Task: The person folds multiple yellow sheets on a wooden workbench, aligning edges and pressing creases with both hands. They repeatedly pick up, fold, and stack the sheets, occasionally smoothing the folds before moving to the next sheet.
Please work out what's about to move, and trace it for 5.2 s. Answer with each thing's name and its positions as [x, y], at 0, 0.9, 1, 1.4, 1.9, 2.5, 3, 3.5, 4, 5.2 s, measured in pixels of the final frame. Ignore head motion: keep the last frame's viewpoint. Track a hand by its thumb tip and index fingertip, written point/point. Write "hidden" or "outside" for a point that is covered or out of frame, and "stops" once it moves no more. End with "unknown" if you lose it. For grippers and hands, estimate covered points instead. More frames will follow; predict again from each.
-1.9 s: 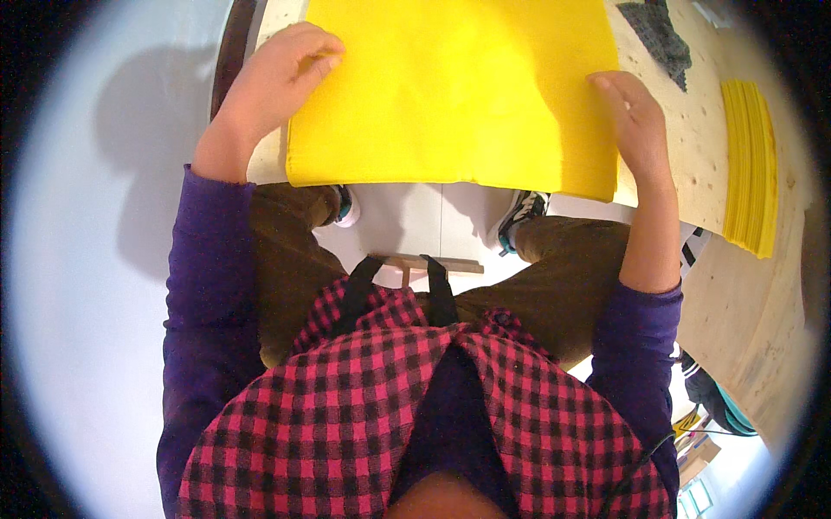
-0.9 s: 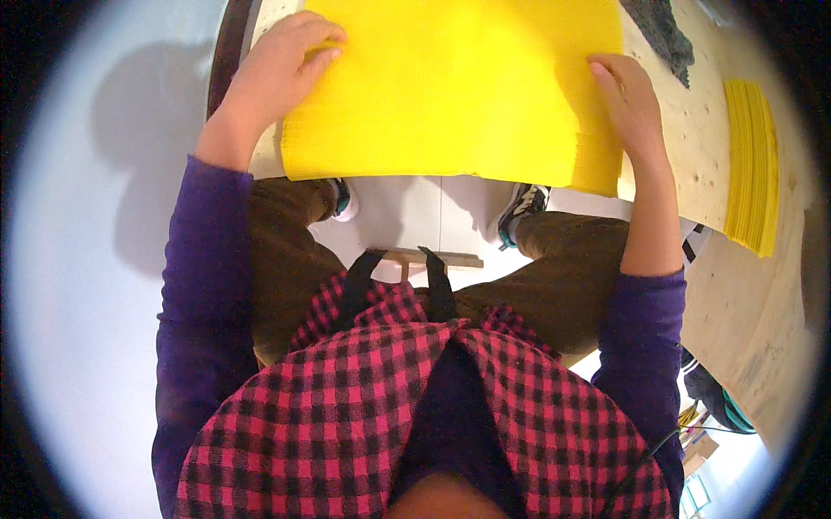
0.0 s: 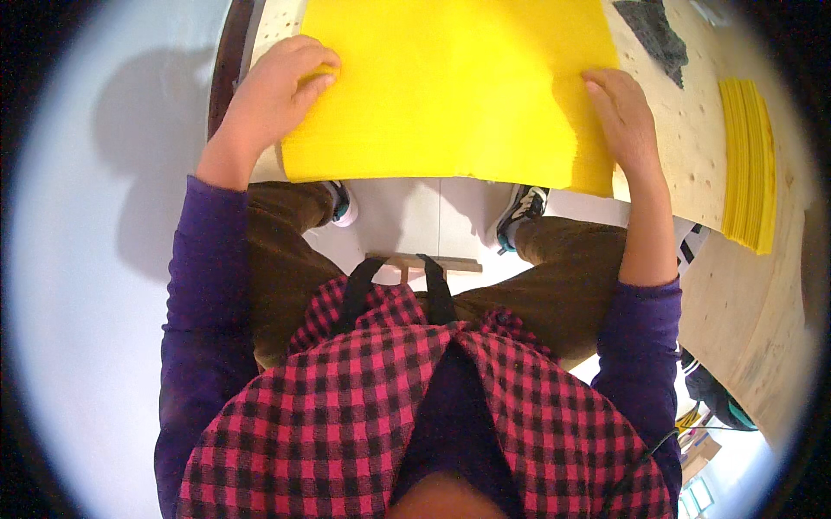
yellow fabric sheets: [451, 75] [450, 59] [450, 59] [459, 49] [466, 47] [455, 54] [448, 52] [449, 55] [445, 54] [453, 46]
left hand: [323, 69]/[327, 60] [256, 143]/[261, 136] [273, 175]/[283, 173] [296, 157]/[323, 168] [292, 147]/[308, 155] [255, 165]/[266, 193] [322, 57]/[322, 52] [318, 48]/[319, 37] [306, 57]/[312, 46] [317, 97]/[324, 61]
right hand: [593, 84]/[596, 76] [638, 98]/[637, 87] [643, 101]/[641, 91] [661, 123]/[654, 111] [648, 132]/[641, 122] [639, 127]/[634, 116] [581, 81]/[581, 73] [585, 75]/[585, 65] [596, 96]/[595, 86] [594, 117]/[601, 91]

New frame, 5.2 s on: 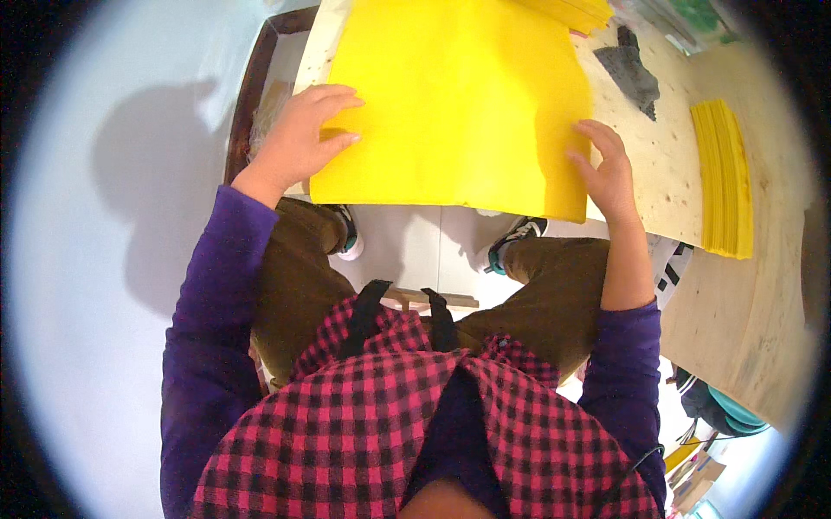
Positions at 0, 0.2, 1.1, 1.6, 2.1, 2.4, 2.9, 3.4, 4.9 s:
left hand: [343, 133]/[352, 102] [339, 141]/[349, 112] [343, 132]/[351, 113] [342, 133]/[345, 116] [338, 131]/[344, 119] [340, 125]/[346, 116] [341, 128]/[344, 119] [339, 125]/[343, 119] [333, 129]/[335, 122]

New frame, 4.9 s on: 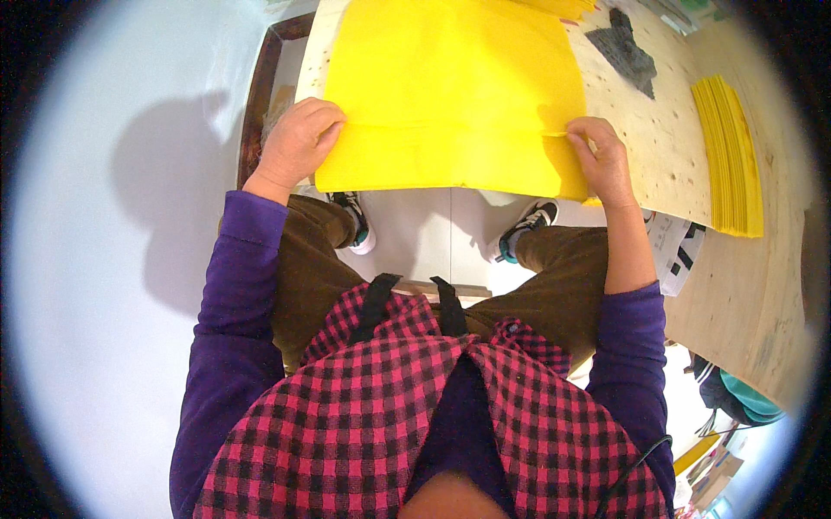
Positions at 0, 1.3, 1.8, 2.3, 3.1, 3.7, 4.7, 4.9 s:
yellow fabric sheets: [454, 86] [516, 92] [516, 92] [465, 80] stops
left hand: [335, 123]/[337, 117] [496, 149]/[514, 117] [448, 96]/[459, 56] [306, 59]/[320, 51] [428, 110]/[442, 73] [507, 174]/[526, 127] [514, 181]/[528, 125] [513, 155]/[521, 116]
right hand: [573, 136]/[574, 128] [645, 167]/[628, 155] [627, 136]/[611, 116] [596, 88]/[584, 77] [599, 144]/[596, 136] [570, 190]/[585, 137] [562, 144]/[566, 132] [571, 121]/[573, 112]

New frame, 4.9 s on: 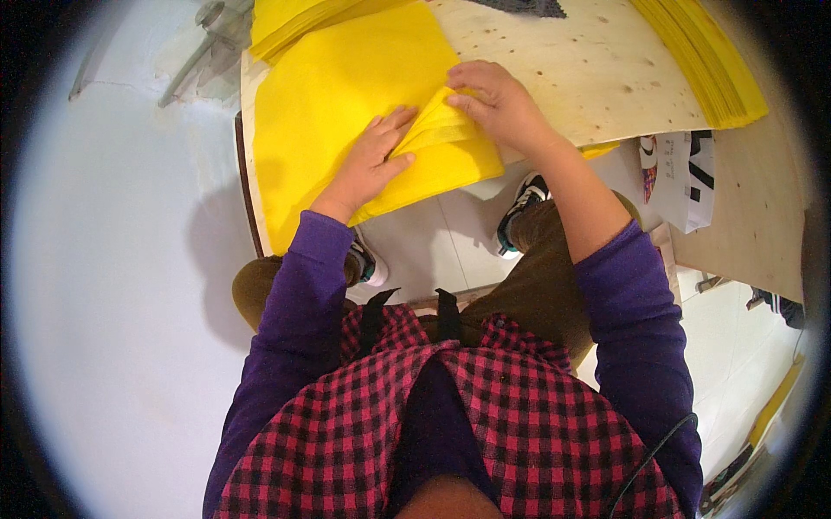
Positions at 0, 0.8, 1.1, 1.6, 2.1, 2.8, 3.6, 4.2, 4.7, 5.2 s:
gray knitted cloth: [522, 6] outside [510, 9] [560, 66] [533, 55] [566, 87] stops
right hand: [454, 96]/[456, 85] [527, 9]/[531, 6] [533, 14]/[548, 26] [581, 40]/[579, 50] [546, 73]/[552, 57] [508, 133]/[502, 117] [478, 121]/[483, 118] [467, 109]/[474, 106] [458, 100]/[465, 96] [449, 89]/[457, 85]

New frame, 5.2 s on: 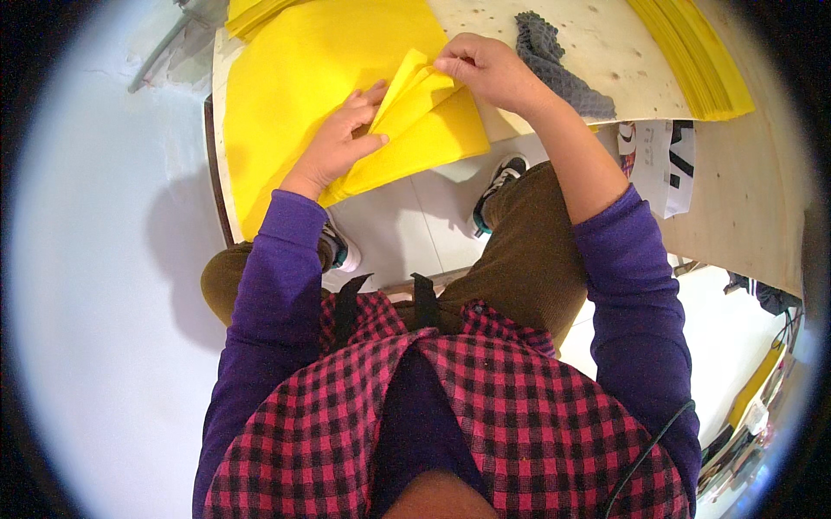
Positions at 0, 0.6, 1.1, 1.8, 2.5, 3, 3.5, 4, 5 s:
yellow fabric sheets: [344, 93] [345, 97] [344, 97] [343, 95] [334, 91] [326, 96] [324, 94] [313, 90] [316, 85]
left hand: [385, 139]/[395, 117] [379, 126]/[393, 115] [385, 135]/[392, 121] [394, 146]/[400, 116] [396, 150]/[411, 112] [395, 146]/[406, 88] [271, 207]/[279, 162] [247, 192]/[247, 168] [229, 156]/[240, 150]
right hand: [435, 64]/[443, 61] [478, 126]/[471, 112] [460, 102]/[462, 96] [446, 79]/[452, 78] [450, 119]/[430, 79] [458, 121]/[436, 102] [465, 116]/[439, 100] [468, 96]/[445, 84] [455, 23]/[455, 24]

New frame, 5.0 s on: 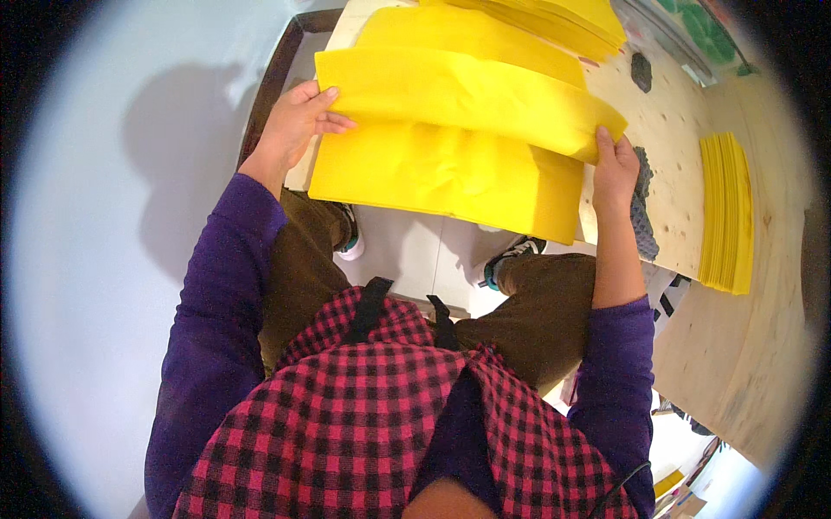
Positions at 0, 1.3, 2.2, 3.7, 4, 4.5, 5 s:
gray knitted cloth: [643, 208] [643, 184] [641, 193] [641, 193] [641, 193] [641, 193] [634, 171]
left hand: [335, 89]/[344, 91] [344, 98]/[350, 100] [353, 119]/[359, 102] [346, 107]/[355, 104] stops
right hand: [600, 128]/[594, 124] [650, 169]/[658, 175] [513, 145]/[527, 94] [575, 137]/[582, 125] [582, 144]/[593, 145] [590, 141]/[595, 145] [626, 172]/[630, 175]

